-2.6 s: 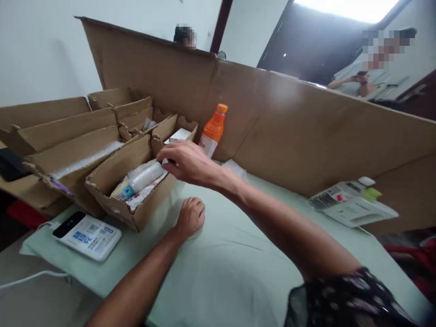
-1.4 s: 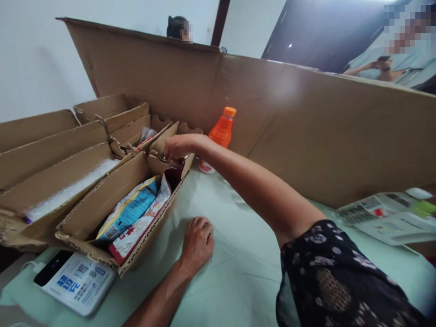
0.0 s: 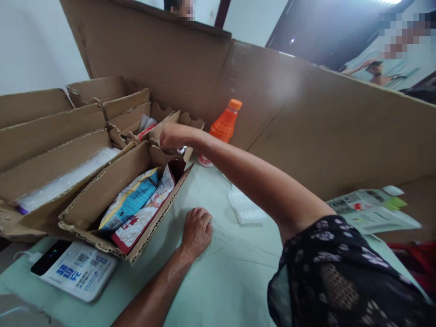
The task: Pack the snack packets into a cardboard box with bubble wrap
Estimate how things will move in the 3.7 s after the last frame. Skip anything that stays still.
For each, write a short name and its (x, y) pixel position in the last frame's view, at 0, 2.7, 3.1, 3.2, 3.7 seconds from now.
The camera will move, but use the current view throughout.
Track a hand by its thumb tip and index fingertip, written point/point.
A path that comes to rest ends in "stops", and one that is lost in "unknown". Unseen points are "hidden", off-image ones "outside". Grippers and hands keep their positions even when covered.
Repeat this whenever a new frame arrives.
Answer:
long bubble wrap sheet: (69, 180) (69, 180) (67, 177) (59, 163) (218, 172)
right hand: (161, 125)/(162, 136) (137, 125)/(139, 122) (93, 151)/(88, 150) (95, 138)/(96, 138) (232, 164)/(233, 157)

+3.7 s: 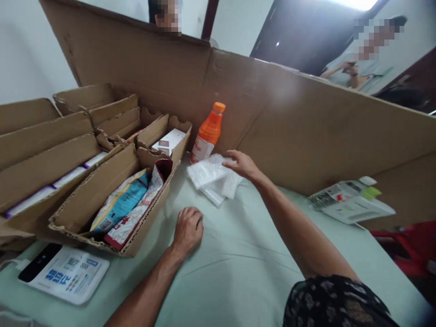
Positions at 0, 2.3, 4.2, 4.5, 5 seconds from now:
long bubble wrap sheet: (208, 172) (216, 178) stops
folded bubble wrap piece: hidden (207, 143) (191, 198) (191, 188) (196, 191)
left hand: (197, 221)/(203, 220) (192, 109)/(190, 109) (208, 166)/(208, 156) (192, 201)/(191, 187) (202, 193)/(197, 185)
right hand: (220, 163)/(221, 156) (200, 186)/(199, 179) (209, 185)/(206, 174) (212, 185)/(210, 172) (203, 186)/(200, 177)

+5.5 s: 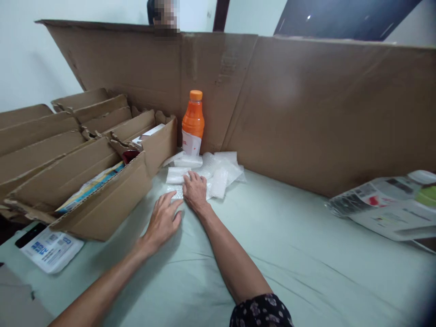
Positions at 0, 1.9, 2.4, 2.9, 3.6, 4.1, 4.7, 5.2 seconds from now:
open cardboard box with snack packets: (89, 193) (225, 295) (237, 307) outside outside outside outside (297, 252)
left hand: (176, 211)/(184, 203) outside/(171, 303) outside/(183, 300) outside outside/(187, 282) unknown

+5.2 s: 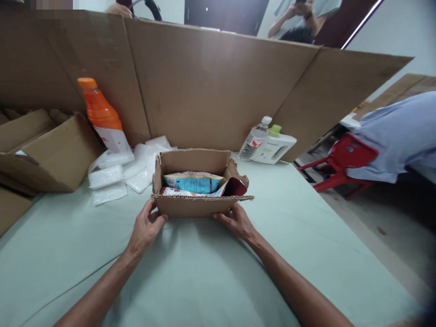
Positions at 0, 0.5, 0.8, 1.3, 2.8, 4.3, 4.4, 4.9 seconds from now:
open cardboard box with snack packets: (196, 186) (188, 170) (179, 174) stops
long bubble wrap sheet: (141, 169) (141, 169) (143, 160) (117, 206) (164, 278) (160, 279) stops
left hand: (169, 212)/(165, 198) (149, 191)/(151, 179) (153, 172)/(150, 164) (102, 221)/(102, 212) outside (140, 326)/(147, 302) (142, 319)/(147, 294) (143, 309)/(151, 290)
right hand: (213, 212)/(215, 205) (205, 196)/(210, 188) (207, 196)/(210, 190) (203, 198)/(205, 186) (179, 221)/(177, 216) outside/(170, 315) outside/(167, 322) (181, 322)/(170, 305)

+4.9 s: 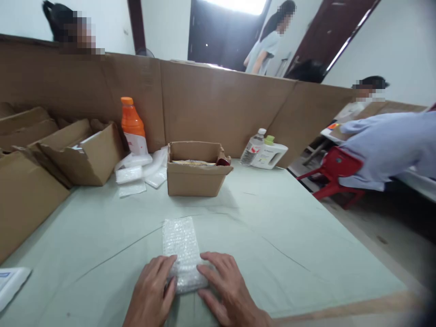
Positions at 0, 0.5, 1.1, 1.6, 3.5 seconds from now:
open cardboard box with snack packets: (196, 170) (196, 170) (196, 170) (196, 170) (169, 219)
long bubble wrap sheet: (183, 254) (179, 266) (167, 271) (207, 244) (183, 217)
left hand: (172, 276)/(178, 260) (164, 274)/(169, 259) (160, 272)/(150, 248) (179, 206)/(180, 190) (153, 248)/(142, 232)
right hand: (205, 287)/(195, 271) (195, 277)/(190, 261) (181, 285)/(176, 262) (212, 249)/(209, 247) (215, 239)/(213, 217)

